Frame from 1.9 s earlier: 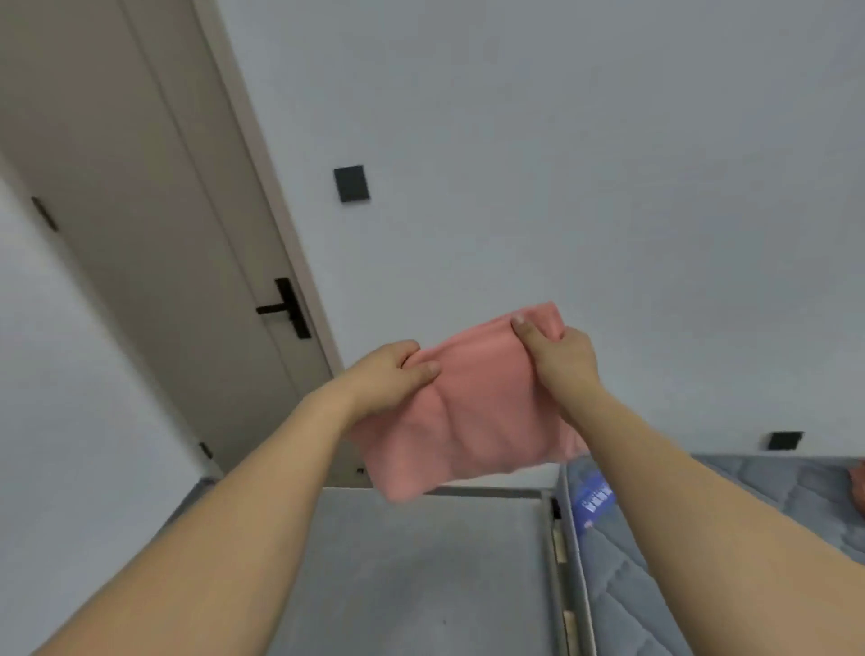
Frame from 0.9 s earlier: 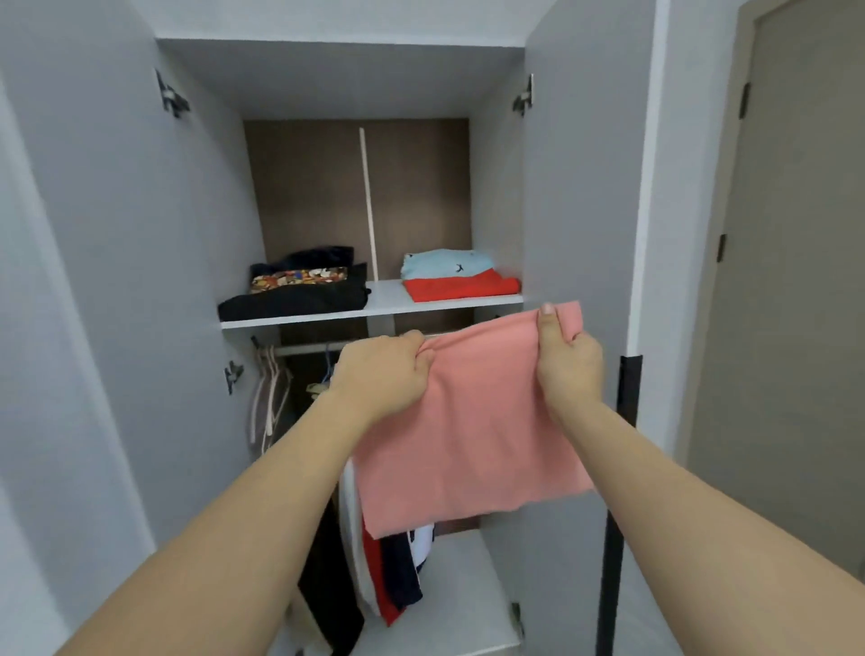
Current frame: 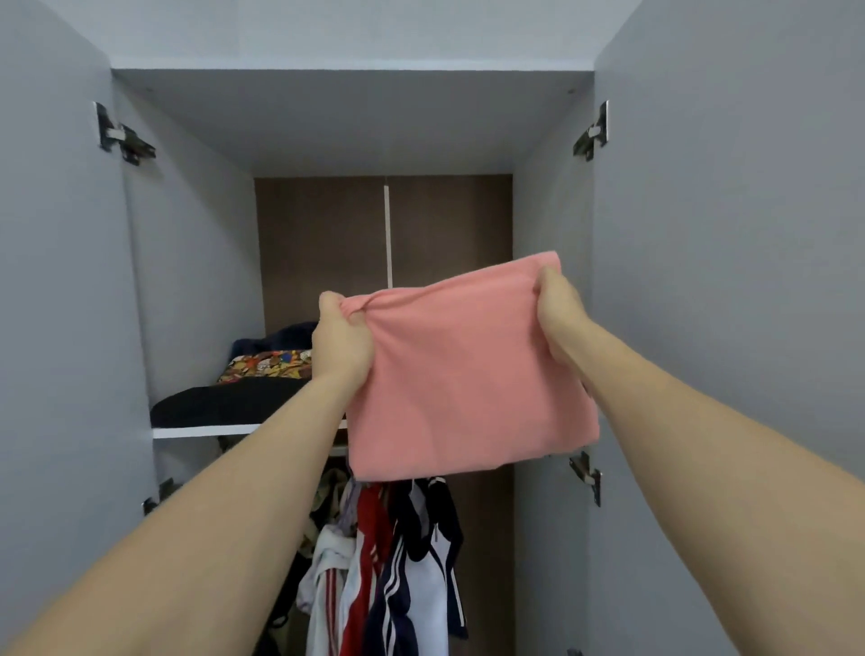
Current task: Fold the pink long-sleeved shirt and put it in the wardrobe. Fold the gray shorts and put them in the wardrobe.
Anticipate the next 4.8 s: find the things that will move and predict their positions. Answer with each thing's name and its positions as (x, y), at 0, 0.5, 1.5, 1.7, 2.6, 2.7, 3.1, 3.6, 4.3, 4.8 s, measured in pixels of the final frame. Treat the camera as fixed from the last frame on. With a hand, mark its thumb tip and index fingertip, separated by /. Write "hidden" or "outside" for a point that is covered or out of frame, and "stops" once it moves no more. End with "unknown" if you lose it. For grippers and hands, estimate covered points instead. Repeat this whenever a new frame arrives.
pink long-sleeved shirt: (464, 373) (489, 352) (498, 393) (512, 395) (514, 375) (523, 376) (523, 376) (523, 376) hidden hidden
left hand: (349, 311)/(348, 306) (418, 311)/(417, 305) (467, 350)/(457, 340) (499, 373)/(490, 368) (489, 354)/(473, 345) (492, 348)/(476, 330) (505, 330)/(490, 288) (632, 313)/(615, 241) unknown
right hand: (541, 270)/(527, 287) (543, 290)/(552, 286) (530, 346)/(535, 333) (521, 351)/(524, 356) (536, 327)/(539, 308) (545, 326)/(550, 305) (590, 321)/(593, 283) (812, 310)/(834, 227) unknown

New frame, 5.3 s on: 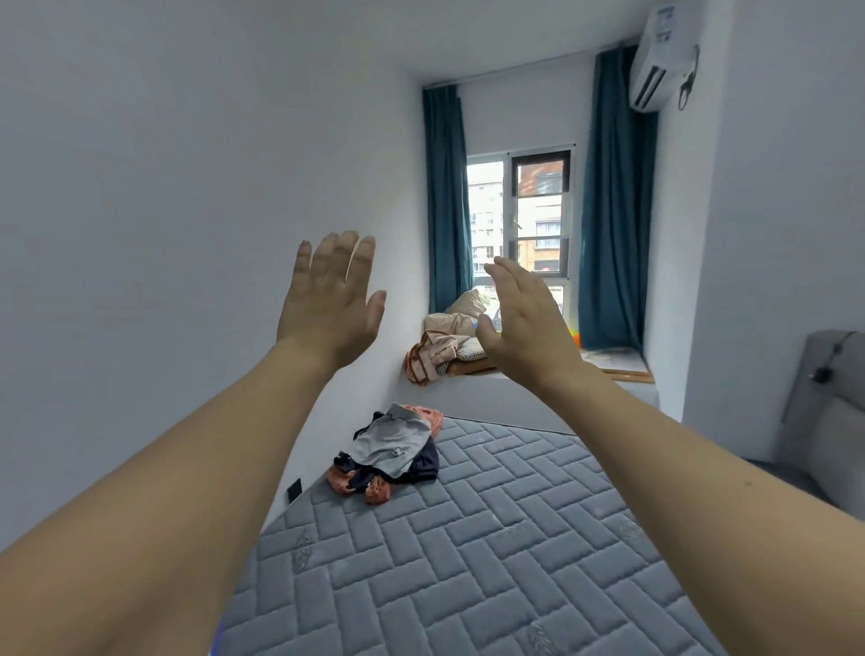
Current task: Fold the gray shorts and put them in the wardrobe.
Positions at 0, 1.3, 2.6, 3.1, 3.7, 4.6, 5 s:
gray shorts: (392, 440) (392, 440) (378, 450) (372, 457) (379, 538) (381, 589) (356, 515)
left hand: (376, 292)/(362, 239) (336, 406)/(337, 398) (358, 496)/(361, 491) (361, 499)/(362, 494) (366, 597)/(378, 604) (374, 549)/(381, 549) (353, 479)/(358, 488)
right hand: (485, 314)/(490, 265) (378, 415)/(385, 406) (396, 483)/(402, 479) (399, 482)/(398, 481) (423, 603)/(424, 608) (417, 575)/(420, 577) (429, 487)/(427, 493)

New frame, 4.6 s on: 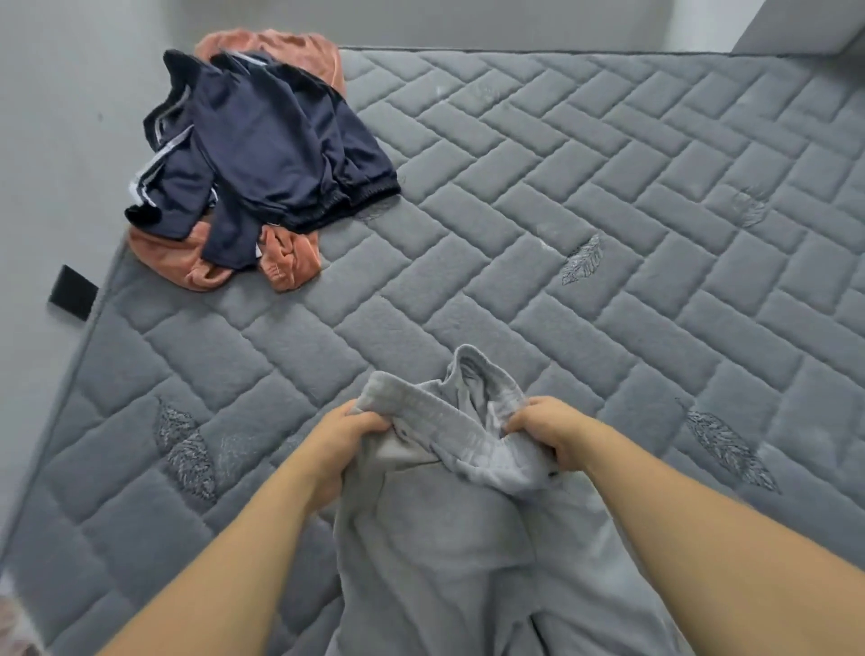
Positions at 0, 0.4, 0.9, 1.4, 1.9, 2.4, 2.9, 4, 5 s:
gray shorts: (480, 541) outside hidden hidden (593, 398) (493, 388) (495, 381) (483, 412) (539, 426)
left hand: (387, 428)/(401, 417) (334, 451)/(375, 461) unknown
right hand: (503, 433)/(500, 426) outside unknown

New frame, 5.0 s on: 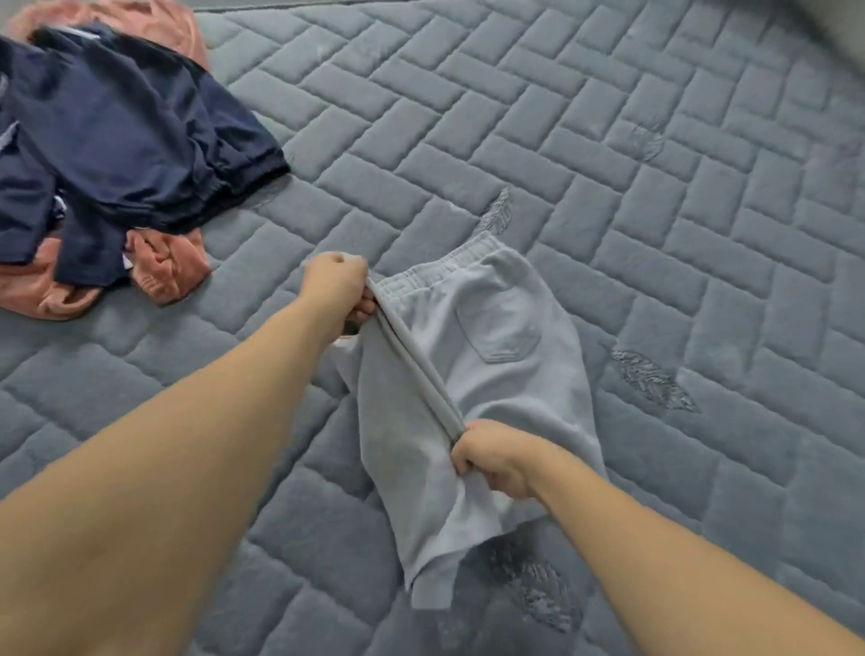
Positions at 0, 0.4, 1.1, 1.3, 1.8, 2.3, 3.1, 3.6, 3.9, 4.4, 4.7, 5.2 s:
gray shorts: (459, 399) (507, 404) (508, 425) (520, 437) (511, 425) (494, 427) (790, 428) hidden hidden hidden hidden hidden
left hand: (356, 277)/(365, 280) (513, 340)/(510, 310) (480, 493)/(459, 500) (564, 590)/(540, 546) (526, 563)/(520, 557) (454, 361)/(403, 341) outside unknown
right hand: (466, 474)/(448, 464) (597, 446)/(603, 441) (609, 477)/(605, 488) (628, 507)/(624, 508) (658, 545)/(664, 566) (574, 338)/(563, 354) outside unknown

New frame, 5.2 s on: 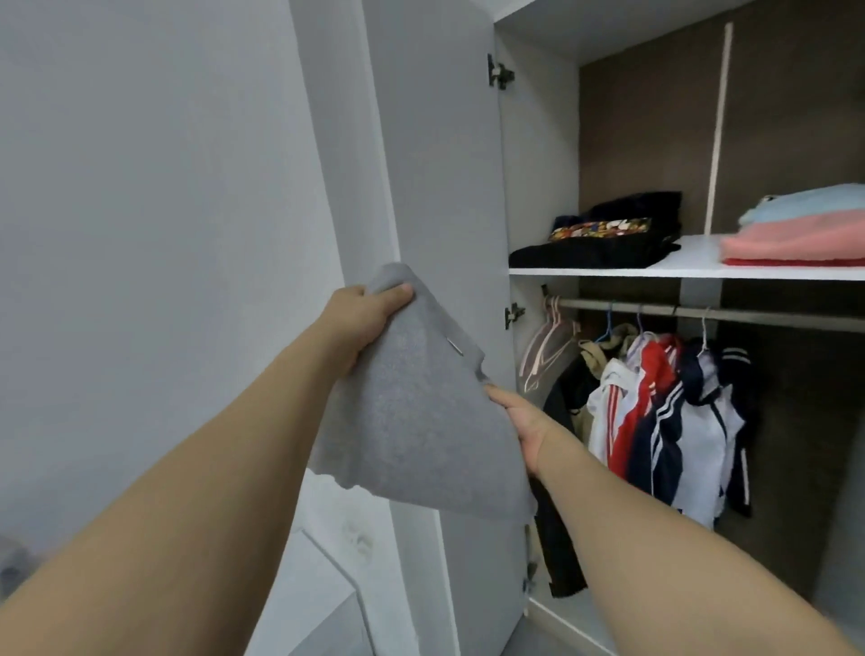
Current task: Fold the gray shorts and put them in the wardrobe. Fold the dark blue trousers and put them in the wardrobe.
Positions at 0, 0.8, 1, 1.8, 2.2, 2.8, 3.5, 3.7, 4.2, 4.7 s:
gray shorts: (419, 413) (584, 239) (646, 203) (836, 173) (840, 216) (840, 208) (788, 175) (788, 175) hidden hidden
left hand: (413, 284)/(396, 303) (534, 190)/(527, 190) (596, 158)/(592, 150) (793, 127)/(774, 129) (813, 198)/(800, 212) (792, 177)/(771, 179) (820, 104)/(819, 68) outside unknown
right hand: (465, 385)/(451, 404) (624, 199)/(624, 204) (694, 158)/(700, 163) outside outside outside outside outside unknown

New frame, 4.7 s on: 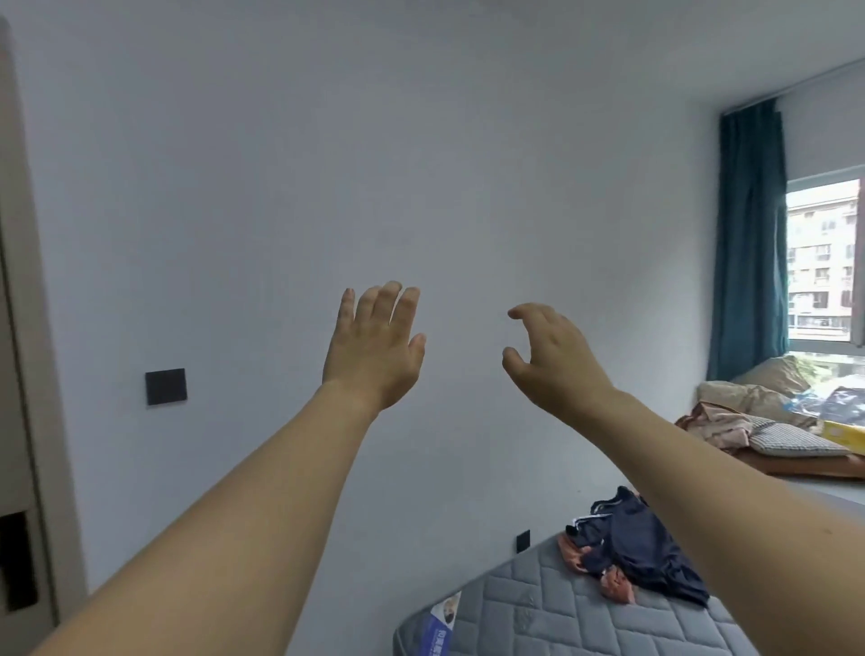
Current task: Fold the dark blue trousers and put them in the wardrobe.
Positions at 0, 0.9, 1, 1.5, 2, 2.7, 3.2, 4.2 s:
dark blue trousers with white stripes: (645, 548) (645, 548) (645, 548) (645, 548) (656, 547) (652, 558) (655, 594) (622, 519)
left hand: (419, 331)/(410, 285) (568, 432)/(570, 413) (572, 436)/(575, 421) (621, 556)/(628, 551) (646, 599)/(649, 585) (652, 624)/(652, 610) (639, 655)/(637, 648) (603, 454)/(601, 457)
right hand: (512, 346)/(514, 309) (639, 474)/(646, 462) (640, 481)/(645, 474) (669, 579)/(674, 565) (689, 609)/(695, 599) (694, 613)/(698, 611) outside (669, 502)/(682, 503)

